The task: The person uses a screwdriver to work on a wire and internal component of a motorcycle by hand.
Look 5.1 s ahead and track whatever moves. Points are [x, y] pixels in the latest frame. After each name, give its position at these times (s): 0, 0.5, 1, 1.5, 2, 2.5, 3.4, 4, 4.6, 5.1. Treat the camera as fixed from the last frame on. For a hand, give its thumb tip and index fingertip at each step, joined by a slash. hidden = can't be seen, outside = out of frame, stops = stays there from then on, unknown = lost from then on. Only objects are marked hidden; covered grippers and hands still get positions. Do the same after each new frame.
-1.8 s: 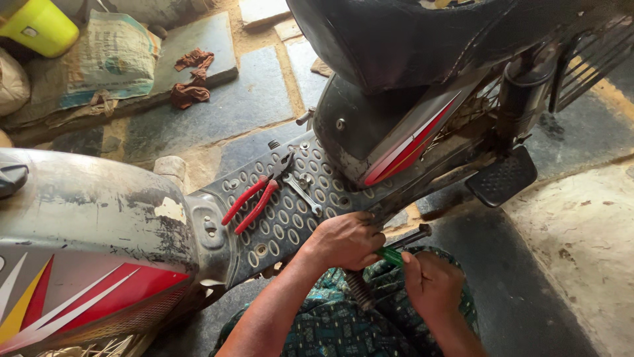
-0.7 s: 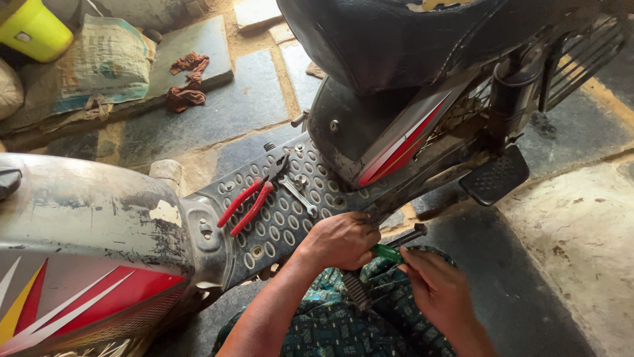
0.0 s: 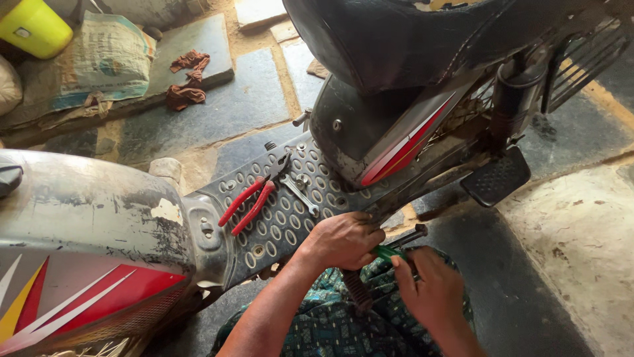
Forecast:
right hand: [400, 260]/[407, 263] [408, 252]/[415, 273] [398, 256]/[405, 240] [405, 267]/[406, 250] [402, 269]/[400, 249] [405, 262]/[407, 246] [402, 256]/[414, 271] [401, 268]/[403, 247] [405, 264]/[407, 249] [401, 256]/[411, 266]

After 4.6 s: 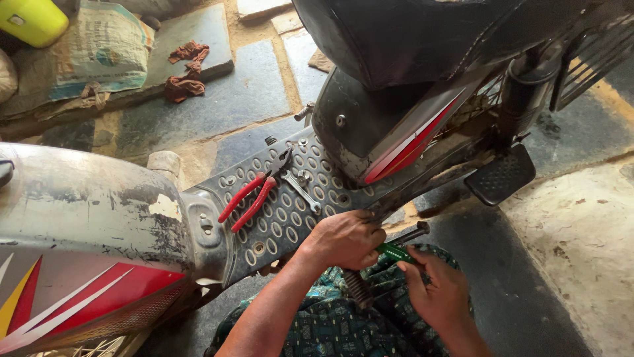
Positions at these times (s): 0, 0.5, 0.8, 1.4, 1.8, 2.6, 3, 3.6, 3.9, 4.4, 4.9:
right hand: [408, 264]/[410, 249] [404, 256]/[414, 266] [409, 252]/[416, 273] [400, 264]/[407, 243] [406, 268]/[409, 249] [405, 259]/[409, 253] [411, 248]/[416, 267] [398, 261]/[405, 244] [404, 269]/[407, 249] [408, 267]/[408, 248] [396, 264]/[402, 245]

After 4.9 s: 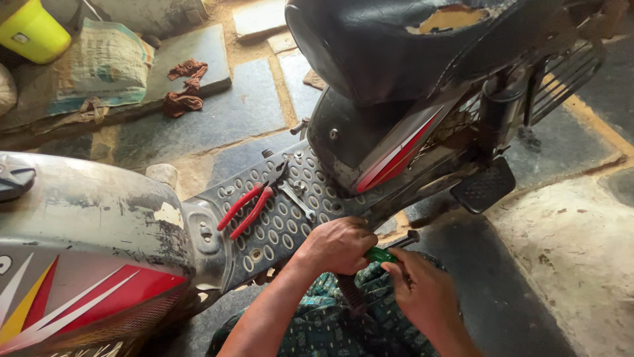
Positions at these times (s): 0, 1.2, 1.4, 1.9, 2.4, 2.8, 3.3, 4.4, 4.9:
green-handled screwdriver: [379, 256] [356, 256] [357, 257] [350, 255] [338, 249] [336, 246] [337, 249] [337, 238] [350, 250]
left hand: [370, 256]/[365, 246] [359, 264]/[365, 241] [356, 261]/[361, 235] [344, 259]/[355, 227] [342, 254]/[351, 225] [339, 253]/[348, 224] [345, 258]/[348, 226] [345, 250]/[349, 220] [346, 252]/[351, 234]
right hand: [385, 267]/[391, 249] [360, 269]/[366, 254] [365, 269]/[360, 251] [356, 266]/[354, 251] [354, 256]/[342, 244] [341, 255]/[338, 240] [337, 260]/[327, 249] [334, 248]/[336, 237] [352, 260]/[353, 253]

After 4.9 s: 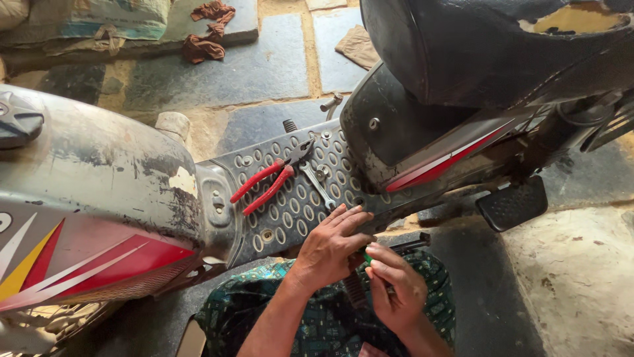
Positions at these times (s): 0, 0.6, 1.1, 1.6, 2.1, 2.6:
green-handled screwdriver: [368, 257] [369, 261] [371, 261] [380, 275] [382, 259] [380, 265]
left hand: [361, 257]/[370, 239] [362, 265]/[374, 247] [365, 267]/[376, 247] [368, 275]/[373, 254] [365, 259]/[371, 242] [365, 264]/[375, 243]
right hand: [369, 268]/[373, 262] [374, 283]/[376, 268] [379, 280]/[380, 270] [367, 289]/[387, 282] [384, 282]/[400, 260] [378, 277]/[391, 261]

